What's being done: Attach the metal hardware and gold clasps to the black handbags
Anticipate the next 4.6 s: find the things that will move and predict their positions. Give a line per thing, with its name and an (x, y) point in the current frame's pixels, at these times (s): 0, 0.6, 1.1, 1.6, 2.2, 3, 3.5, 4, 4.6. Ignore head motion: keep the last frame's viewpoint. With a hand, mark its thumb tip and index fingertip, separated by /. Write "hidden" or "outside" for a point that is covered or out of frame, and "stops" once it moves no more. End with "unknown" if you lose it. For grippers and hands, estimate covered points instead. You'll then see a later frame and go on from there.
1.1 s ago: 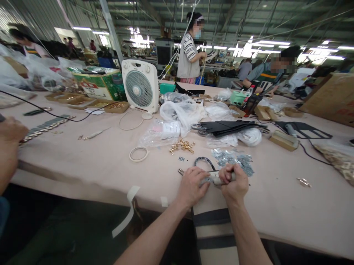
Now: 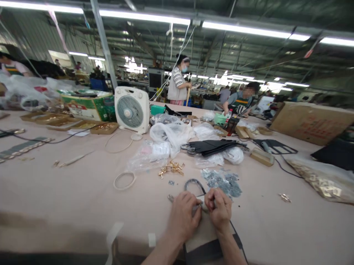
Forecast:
gray tape-wrapped pressing tool: (210, 205) (223, 206) (212, 204) (213, 204) (210, 203) (203, 201) (214, 201) (200, 206) (199, 202)
left hand: (200, 209)/(202, 207) (201, 210)/(203, 206) (201, 210)/(203, 205) (201, 210)/(205, 199) (202, 210)/(204, 199) (200, 209)/(202, 204) (206, 216)/(202, 197) (205, 215)/(201, 203) (204, 215)/(200, 200)
right hand: (218, 192)/(213, 202) (232, 187)/(225, 193) (221, 190)/(214, 198) (223, 191)/(217, 200) (219, 191)/(214, 201) (204, 183)/(200, 194) (216, 179)/(213, 188) (202, 186)/(200, 197) (203, 183)/(200, 193)

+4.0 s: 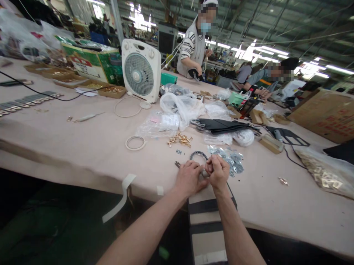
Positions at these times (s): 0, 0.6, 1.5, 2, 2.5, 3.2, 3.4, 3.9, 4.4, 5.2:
gray tape-wrapped pressing tool: (208, 172) (207, 169) (210, 167) (207, 170) (215, 165) (208, 168) (209, 169) (222, 169) (211, 167) (208, 167)
left hand: (208, 181)/(205, 171) (207, 180)/(205, 168) (210, 180)/(205, 168) (208, 180)/(204, 170) (210, 182)/(205, 168) (209, 180)/(204, 170) (210, 181)/(205, 171) (204, 178)/(204, 165) (203, 167)/(204, 168) (210, 181)/(206, 166)
right hand: (213, 156)/(208, 164) (214, 153)/(209, 161) (218, 149)/(214, 158) (212, 152)/(207, 160) (223, 146)/(218, 154) (213, 148)/(210, 157) (211, 149)/(208, 158) (234, 154)/(228, 161) (220, 148)/(216, 156) (213, 149)/(210, 158)

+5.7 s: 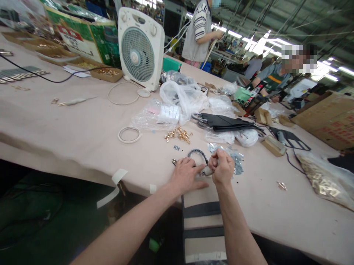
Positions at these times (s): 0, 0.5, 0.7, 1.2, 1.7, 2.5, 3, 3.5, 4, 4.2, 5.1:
beige and black handbag panel with loop handle: (202, 199) (202, 198) (202, 198) (203, 197) (203, 198) (202, 199) (202, 198) (202, 199) (203, 198) (203, 199) (211, 206)
gray tape-wrapped pressing tool: (211, 169) (208, 167) (207, 168) (215, 167) (211, 171) (205, 167) (204, 170) (202, 171) (210, 171) (209, 175) (207, 180)
left hand: (208, 186)/(205, 166) (208, 184)/(204, 168) (207, 182)/(204, 169) (208, 183)/(204, 166) (208, 183)/(205, 167) (208, 183)/(201, 168) (207, 182)/(201, 168) (207, 182)/(201, 168) (207, 183)/(200, 168) (207, 183)/(201, 167) (192, 186)/(194, 172)
right hand: (219, 148)/(214, 156) (213, 144)/(210, 153) (212, 149)/(208, 159) (224, 153)/(219, 162) (221, 155)/(218, 165) (209, 146)/(209, 155) (208, 153)/(207, 163) (208, 155)/(207, 167) (216, 161)/(215, 173) (217, 163)/(215, 174) unknown

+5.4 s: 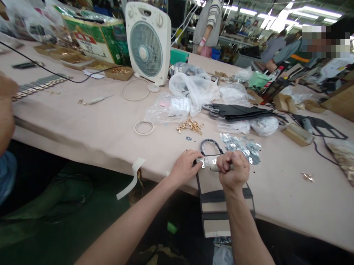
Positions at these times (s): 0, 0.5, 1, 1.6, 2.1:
beige and black handbag panel with loop handle: (221, 190) (219, 186) (217, 184) stops
gray tape-wrapped pressing tool: (221, 167) (209, 167) (204, 162) (211, 155) (201, 158)
left hand: (202, 164)/(206, 159) (201, 162)/(203, 157) (199, 160)/(202, 158) (207, 175)/(201, 159) (206, 173)/(199, 161)
right hand: (234, 153)/(230, 164) (220, 159)/(217, 168) (213, 156)/(208, 165) (216, 136)/(213, 144) (203, 138)/(201, 149)

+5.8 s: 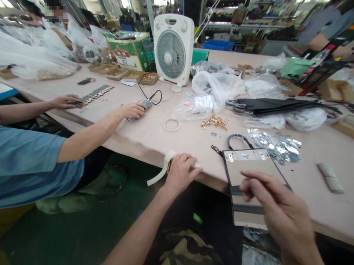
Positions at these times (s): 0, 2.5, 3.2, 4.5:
beige and black handbag panel with loop handle: (256, 183) (256, 183) (293, 188) (300, 188)
small piece of white tape: (196, 166) hidden (306, 189) (268, 158)

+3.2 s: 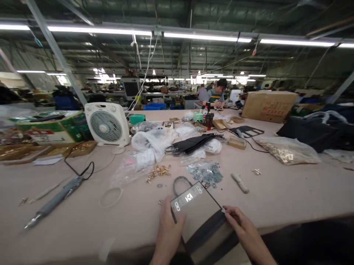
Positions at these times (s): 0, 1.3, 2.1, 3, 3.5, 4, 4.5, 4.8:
beige and black handbag panel with loop handle: (204, 223) (200, 225) (197, 224) (200, 221) (186, 239) (188, 246) stops
small piece of white tape: (223, 210) (195, 196) (194, 197) (196, 196) (191, 204) stops
long strip of white tape: (107, 250) (107, 250) (107, 250) (107, 250) (107, 250) outside outside outside
right hand: (226, 213)/(225, 214) (198, 191)/(200, 192) (197, 194)/(199, 197) (198, 192)/(199, 192) unknown

